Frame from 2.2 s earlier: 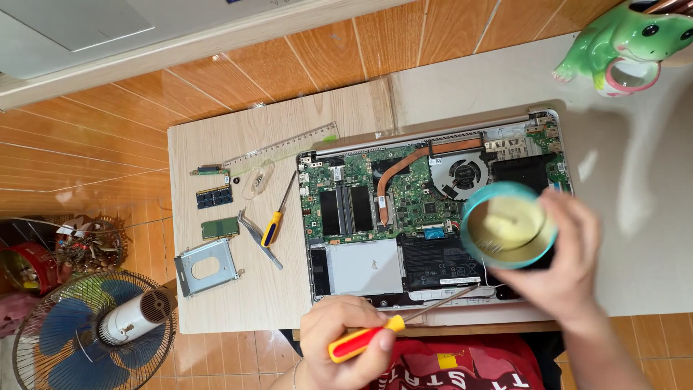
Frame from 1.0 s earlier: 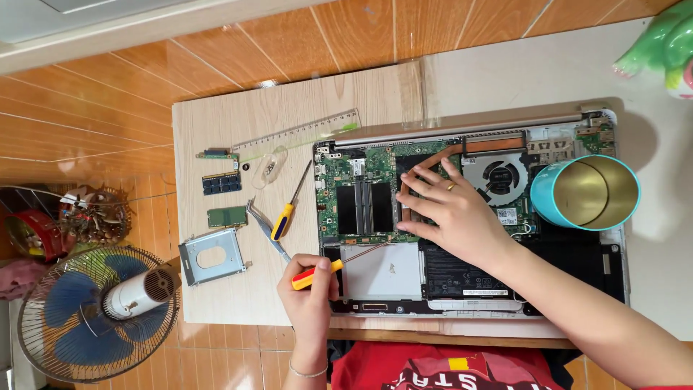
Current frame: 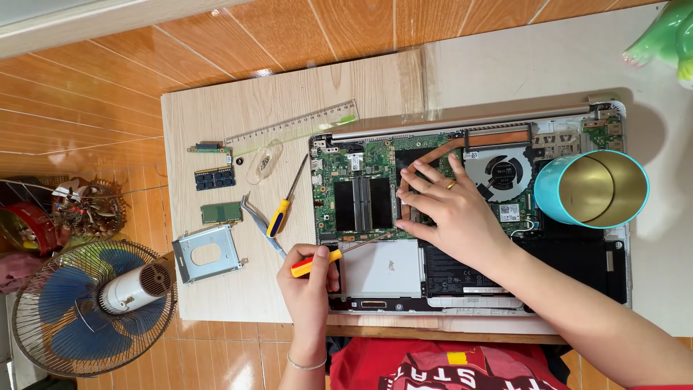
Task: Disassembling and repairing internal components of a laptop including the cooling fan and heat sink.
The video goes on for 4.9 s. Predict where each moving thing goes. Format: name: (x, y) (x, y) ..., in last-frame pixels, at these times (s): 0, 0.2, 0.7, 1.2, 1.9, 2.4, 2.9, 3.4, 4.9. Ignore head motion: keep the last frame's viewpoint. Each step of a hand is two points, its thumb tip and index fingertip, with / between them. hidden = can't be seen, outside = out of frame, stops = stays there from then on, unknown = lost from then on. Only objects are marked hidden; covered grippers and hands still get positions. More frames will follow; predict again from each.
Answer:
yellow and red screwdriver: (336, 256) (336, 255) (334, 257) (326, 273) (313, 317) (343, 272) (349, 267) (350, 269) (340, 285)
left hand: (323, 249)/(326, 256) (322, 248)/(325, 256) (321, 252)/(323, 258) (320, 276)/(313, 273) (348, 299)/(335, 292) (379, 260)/(383, 241) (380, 266)/(391, 229) (382, 266)/(389, 228) (334, 291)/(327, 275)

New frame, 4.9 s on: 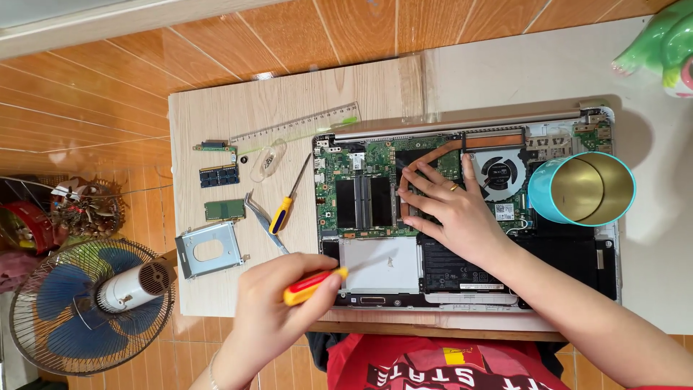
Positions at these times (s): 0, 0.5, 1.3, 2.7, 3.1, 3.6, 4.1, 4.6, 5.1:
yellow and red screwdriver: (341, 274) (359, 248) hidden hidden hidden hidden hidden hidden hidden
left hand: (335, 279)/(329, 264) (365, 249)/(351, 248) (398, 254)/(389, 242) (401, 256)/(411, 232) (408, 273)/(423, 253) (408, 281)/(400, 267) (400, 257)/(394, 242) (400, 240)/(420, 209) (375, 267)/(368, 254)

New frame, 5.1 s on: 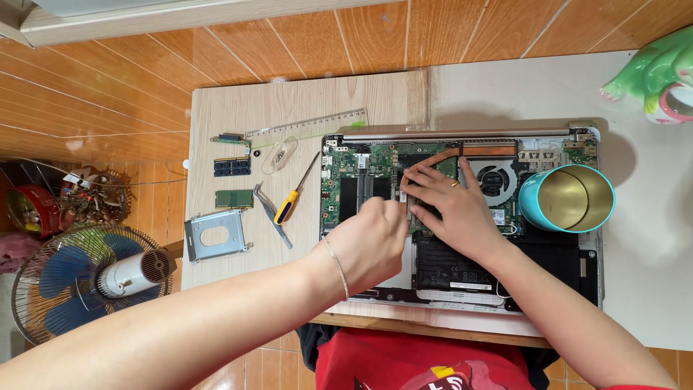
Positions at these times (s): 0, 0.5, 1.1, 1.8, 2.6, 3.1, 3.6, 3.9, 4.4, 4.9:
teal tin can with gold interior: (566, 199) (566, 199) (566, 199) (566, 199) (566, 199) (566, 199) (566, 199) (566, 205) (477, 277) (473, 287)
yellow and red screwdriver: hidden hidden hidden hidden hidden hidden (320, 251) (337, 278) (389, 346) (415, 327)
left hand: (374, 251)/(369, 240) (379, 230)/(394, 205) (382, 252)/(377, 241) (389, 226)/(376, 232) (382, 240)/(384, 231) (389, 266)/(384, 266) (324, 274)/(308, 257) (330, 300)/(323, 287) (368, 386)/(373, 338) (413, 354)/(405, 320)
right hand: (412, 209)/(402, 189) (412, 220)/(403, 185) (407, 219)/(396, 189) (399, 225)/(395, 195) (404, 227)/(397, 199) (406, 228)/(396, 199) (517, 244)/(641, 204) (525, 229)/(638, 185) (445, 306)/(536, 282) (439, 315)/(522, 301)

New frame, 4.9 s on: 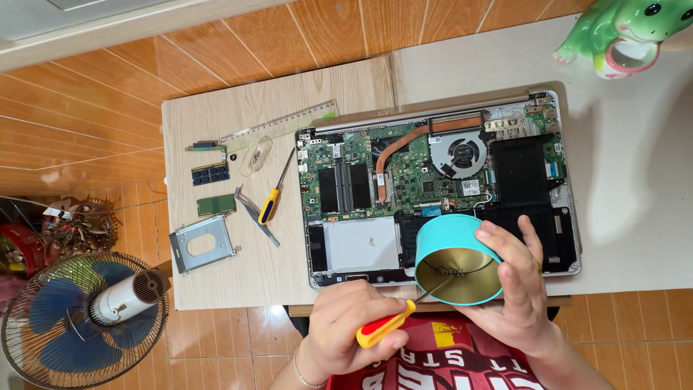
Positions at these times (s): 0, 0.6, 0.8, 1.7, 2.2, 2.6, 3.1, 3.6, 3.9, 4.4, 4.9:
teal tin can with gold interior: (459, 260) (458, 258) (460, 257) (458, 256) (456, 255) (455, 254) (526, 162) stops
yellow and red screwdriver: (408, 308) (409, 300) (405, 299) (399, 300) (402, 300) (396, 300) (341, 267) (347, 241) (351, 240) (359, 241) (360, 227)
left hand: (410, 334)/(398, 303) (407, 322)/(396, 294) (400, 318)/(390, 290) (398, 316)/(387, 294) (403, 317)/(392, 295) (393, 314)/(384, 294) (322, 273)/(326, 260) (345, 245)/(338, 235) (353, 246)/(344, 236) (362, 248)/(351, 238) (374, 232)/(357, 222)
right hand: (434, 294)/(503, 265) (434, 293)/(499, 262) (436, 293)/(501, 260) (441, 290)/(495, 253) (440, 289)/(493, 254) (442, 284)/(493, 246) (495, 188)/(594, 133) (395, 190)/(376, 177) (388, 193)/(373, 177) (390, 194)/(373, 178) (386, 205)/(371, 178)

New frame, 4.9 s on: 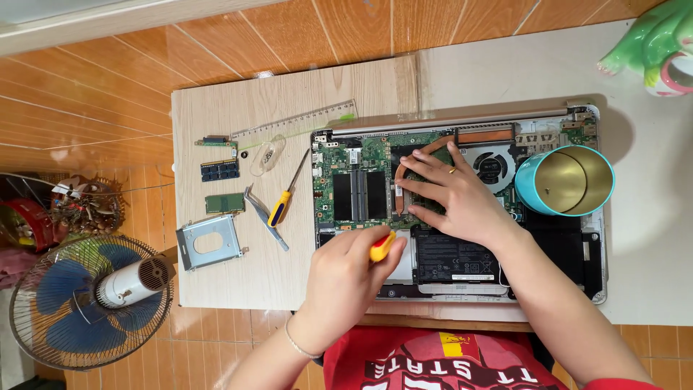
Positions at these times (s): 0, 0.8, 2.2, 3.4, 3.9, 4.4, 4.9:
yellow and red screwdriver: (389, 238) (371, 239) (358, 229) (339, 237) (346, 233) (364, 241) (380, 241)
left hand: (403, 245)/(386, 233) (364, 244)/(358, 231) (339, 227)/(346, 225) (321, 238)/(327, 232) (328, 234)/(333, 229) (354, 244)/(351, 234) (377, 246)/(370, 237)
right hand: (410, 211)/(398, 182) (416, 208)/(399, 182) (414, 222)/(399, 188) (412, 222)/(419, 215) (413, 222)/(414, 216) (413, 219)/(409, 214) (414, 219)/(411, 209)

